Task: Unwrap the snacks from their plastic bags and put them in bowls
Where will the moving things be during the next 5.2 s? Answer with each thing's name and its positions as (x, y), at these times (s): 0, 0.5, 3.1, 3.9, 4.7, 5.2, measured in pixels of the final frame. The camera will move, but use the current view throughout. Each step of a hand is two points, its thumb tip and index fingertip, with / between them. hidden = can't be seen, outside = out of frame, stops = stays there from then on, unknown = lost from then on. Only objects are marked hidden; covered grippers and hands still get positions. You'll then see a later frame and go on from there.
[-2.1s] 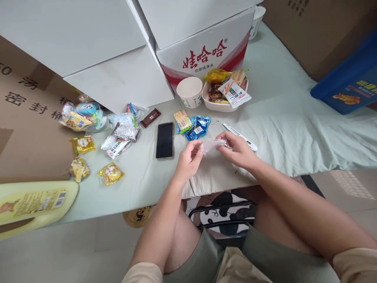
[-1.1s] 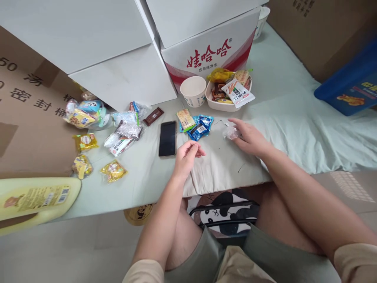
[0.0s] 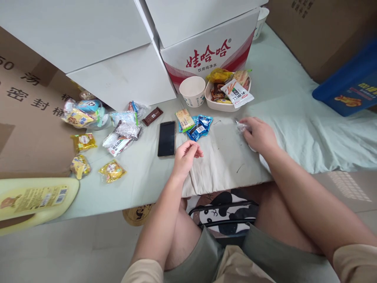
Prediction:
small crumpled clear plastic wrap: (242, 127) (264, 111) hidden hidden hidden hidden
large clear plastic wrap: (127, 129) (127, 129) (113, 161) (214, 145) (204, 132) (187, 128)
brown chocolate snack packet: hidden hidden (139, 146) (211, 139) (202, 136) (186, 131)
white utility knife: (243, 135) (243, 135) (243, 135) (243, 135) (236, 130) (222, 141)
left hand: (200, 144)/(199, 149) (198, 144)/(198, 149) (211, 159)/(213, 154) (199, 141)/(211, 136) (208, 140)/(200, 132) (194, 134)/(183, 127)
right hand: (244, 129)/(239, 123) (260, 114)/(264, 107) (131, 141)/(125, 138) (222, 135)/(224, 139) (235, 137)/(235, 133) (224, 143)/(222, 144)

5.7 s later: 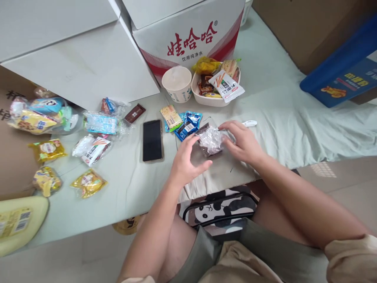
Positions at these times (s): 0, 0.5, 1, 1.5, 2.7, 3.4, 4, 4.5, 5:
large clear plastic wrap: (210, 141) (196, 148) (195, 149) (197, 145) (202, 155) (200, 156) (199, 168) (203, 167) (200, 171)
brown chocolate snack packet: (210, 141) (205, 150) (204, 150) (202, 145) (200, 151) (199, 149) (208, 145) (209, 75) (178, 104)
left hand: (208, 158)/(199, 138) (185, 148)/(181, 137) (181, 141)/(179, 146) (166, 142)/(166, 137) (177, 169)/(183, 165) (190, 159)/(190, 154) (178, 142)/(178, 145) (183, 148)/(184, 150) (183, 151)/(185, 155)
right hand: (223, 135)/(217, 130) (213, 150)/(206, 144) (216, 146)/(209, 144) (235, 133)/(230, 129) (214, 147)/(211, 141) (208, 155)/(196, 135) (207, 150)/(203, 140) (216, 92)/(222, 69) (222, 94)/(220, 79)

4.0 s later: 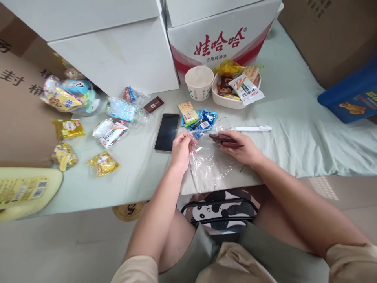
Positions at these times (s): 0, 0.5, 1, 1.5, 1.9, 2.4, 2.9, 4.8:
brown chocolate snack packet: (225, 140) (245, 73) (223, 90) stops
white snack packet: (246, 90) (246, 90) (253, 84) (251, 82) (252, 82) (259, 92) (249, 92) (235, 88)
left hand: (193, 135)/(193, 138) (198, 141)/(198, 143) (198, 144)/(199, 148) (201, 143)/(202, 147) (200, 143)/(201, 147) (201, 143)/(202, 148) stops
right hand: (221, 146)/(218, 137) (237, 92)/(246, 71) (244, 95)/(244, 80) (241, 101)/(253, 89) (251, 96)/(245, 86) (249, 99)/(252, 84) (246, 100)/(243, 87) unknown

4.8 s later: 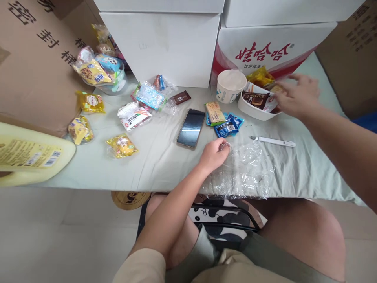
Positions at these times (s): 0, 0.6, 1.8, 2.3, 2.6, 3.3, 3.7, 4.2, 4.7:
large clear plastic wrap: (242, 169) (227, 165) (243, 181) (268, 204) (251, 164) (250, 160) (235, 152) (230, 158) (246, 163)
left hand: (229, 146)/(227, 150) (210, 137)/(213, 135) (223, 160)/(217, 156) (232, 150)/(229, 150) (219, 126)/(225, 130) (232, 131)/(235, 136) (241, 150)/(235, 142) (239, 164)/(239, 158) (236, 153)/(236, 146)

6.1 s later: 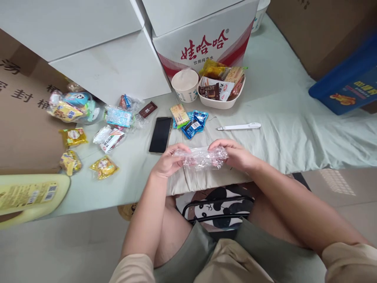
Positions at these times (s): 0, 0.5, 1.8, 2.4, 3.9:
large clear plastic wrap: (200, 158) (200, 142) hidden hidden hidden
white snack packet: (223, 89) (223, 89) (223, 89) (269, 74) hidden
white bowl of snacks: (221, 90) (221, 90) (221, 90) (266, 81) (265, 40)
left hand: (187, 155)/(188, 151) (193, 148)/(190, 142) (206, 70)/(201, 63) (261, 96)/(273, 85) (178, 156)/(185, 154)
right hand: (215, 149)/(209, 151) (213, 150)/(212, 147) (229, 112)/(223, 110) (221, 147)/(214, 148) (121, 133)/(118, 135)

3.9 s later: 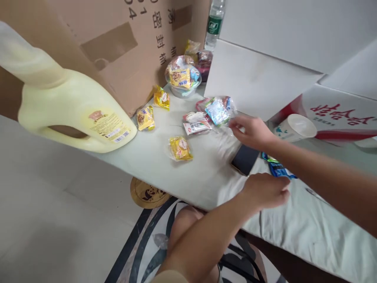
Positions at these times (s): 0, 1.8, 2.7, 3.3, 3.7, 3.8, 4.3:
clear plastic bowl: (183, 80) (372, 162) (374, 170) (375, 175) stops
green-edged cracker packet: (276, 144) (276, 144) (287, 166) (297, 188) (343, 183) outside outside
bunch of blue snack packets: (279, 167) (279, 167) (279, 167) (279, 167) (283, 160) (282, 159) (287, 162)
left hand: (285, 191)/(281, 191) (271, 181)/(268, 185) (306, 184)/(302, 186) (305, 186)/(293, 178) (303, 174)/(292, 161) (299, 176)/(292, 156) (292, 171)/(293, 159)
right hand: (234, 129)/(229, 129) outside/(373, 186) unknown

